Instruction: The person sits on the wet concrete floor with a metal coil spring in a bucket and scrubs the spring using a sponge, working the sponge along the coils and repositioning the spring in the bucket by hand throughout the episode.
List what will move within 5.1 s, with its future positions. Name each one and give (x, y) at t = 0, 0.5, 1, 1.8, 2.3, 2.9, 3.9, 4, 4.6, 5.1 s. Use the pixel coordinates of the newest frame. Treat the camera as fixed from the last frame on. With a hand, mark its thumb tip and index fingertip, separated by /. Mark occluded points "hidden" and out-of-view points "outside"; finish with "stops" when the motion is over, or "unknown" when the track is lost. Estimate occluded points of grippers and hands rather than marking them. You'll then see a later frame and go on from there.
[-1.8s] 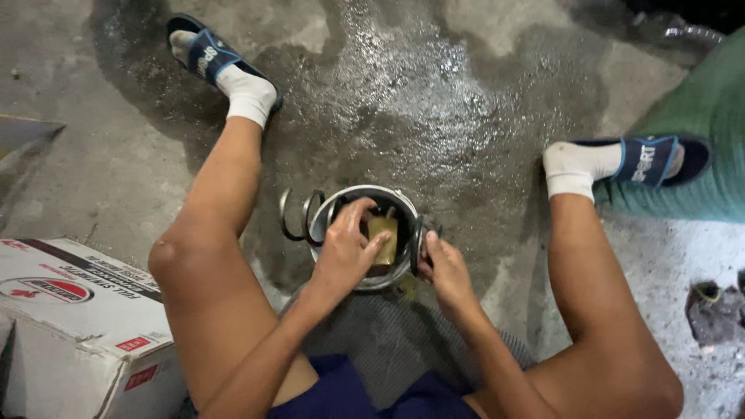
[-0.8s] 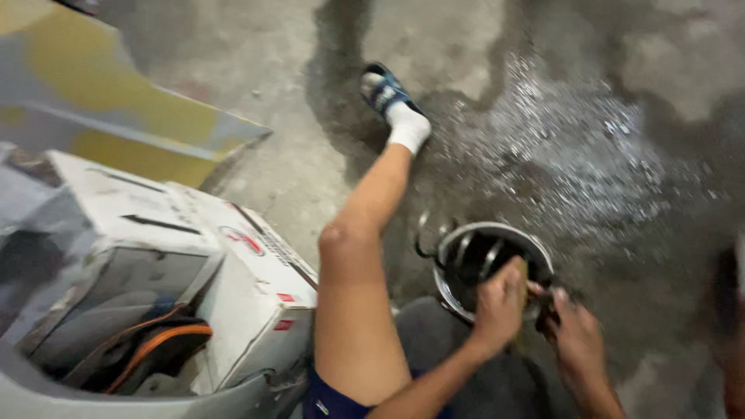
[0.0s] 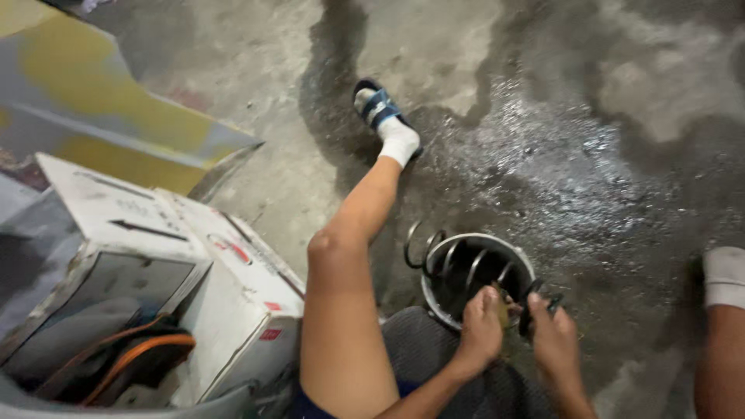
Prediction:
black metal coil spring: (475, 274) (473, 279) (475, 280) (471, 281) (467, 279) (465, 275) (466, 293) (463, 287) (466, 275) (467, 270)
yellow sponge: (499, 305) (495, 308) (497, 309) (494, 315) (492, 319) hidden hidden hidden hidden (496, 291)
left hand: (492, 285)/(508, 302) (493, 305)/(510, 315) (493, 302)/(506, 309) (489, 303)/(506, 317) (488, 311)/(494, 322) (319, 211)/(326, 205) (378, 143)/(377, 146) (381, 147)/(378, 150) (502, 282)/(516, 272) (493, 305)/(489, 295)
right hand: (535, 301)/(525, 312) (533, 307)/(521, 318) (534, 311)/(526, 326) (528, 313)/(514, 321) (519, 322)/(512, 335) (515, 315)/(511, 332) (517, 341)/(513, 358) (514, 336)/(510, 353) (519, 311)/(516, 329) (519, 312)/(514, 331)

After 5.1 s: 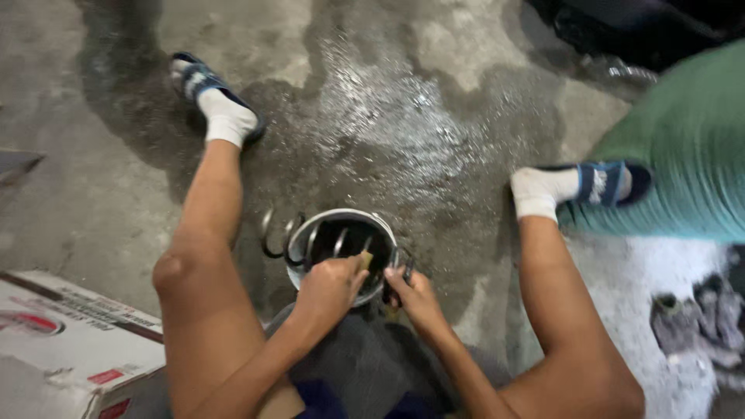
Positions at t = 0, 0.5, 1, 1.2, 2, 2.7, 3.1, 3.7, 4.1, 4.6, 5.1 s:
yellow sponge: (364, 260) (363, 250) (362, 265) (366, 254) (359, 245) (354, 264) (358, 254) (359, 263) (361, 253) (358, 274) (360, 262)
left hand: (365, 274)/(359, 265) (365, 250)/(362, 252) (361, 274)/(359, 264) (360, 251)/(362, 247) (355, 248)/(354, 240) (352, 270)/(350, 268) (355, 263)/(352, 261) (359, 269)/(357, 261) (359, 264)/(361, 253) (358, 283)/(357, 272) (360, 296)/(361, 289)

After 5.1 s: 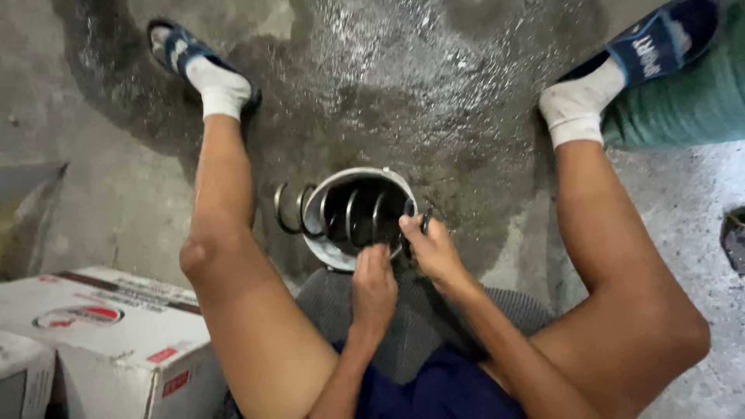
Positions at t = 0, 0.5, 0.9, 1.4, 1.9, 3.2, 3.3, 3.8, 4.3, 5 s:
yellow sponge: (379, 219) (379, 206) (380, 207) (381, 207) (382, 208) (385, 215) (383, 225) (389, 259) (371, 244) hidden
left hand: (385, 252)/(385, 246) (378, 222)/(379, 213) (378, 215)/(378, 214) (382, 212)/(380, 194) (385, 223)/(382, 205) (385, 219)/(382, 209) (383, 227)/(382, 218) (387, 262)/(385, 254) (375, 255)/(373, 244) (395, 231)/(395, 228)
right hand: (407, 220)/(408, 238) (406, 225)/(409, 244) (406, 224)/(407, 244) (409, 218)/(410, 237) (409, 217)/(412, 234) (411, 214)/(410, 228) (414, 218)/(412, 231) (416, 217)/(417, 231) (413, 195)/(407, 212) (416, 192)/(420, 210)

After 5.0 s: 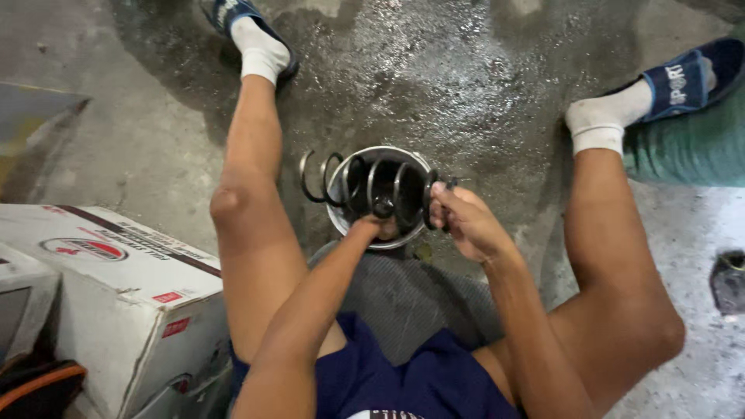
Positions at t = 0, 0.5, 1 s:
left hand: (402, 223)/(402, 222) (365, 237)/(369, 231) (385, 212)/(392, 184)

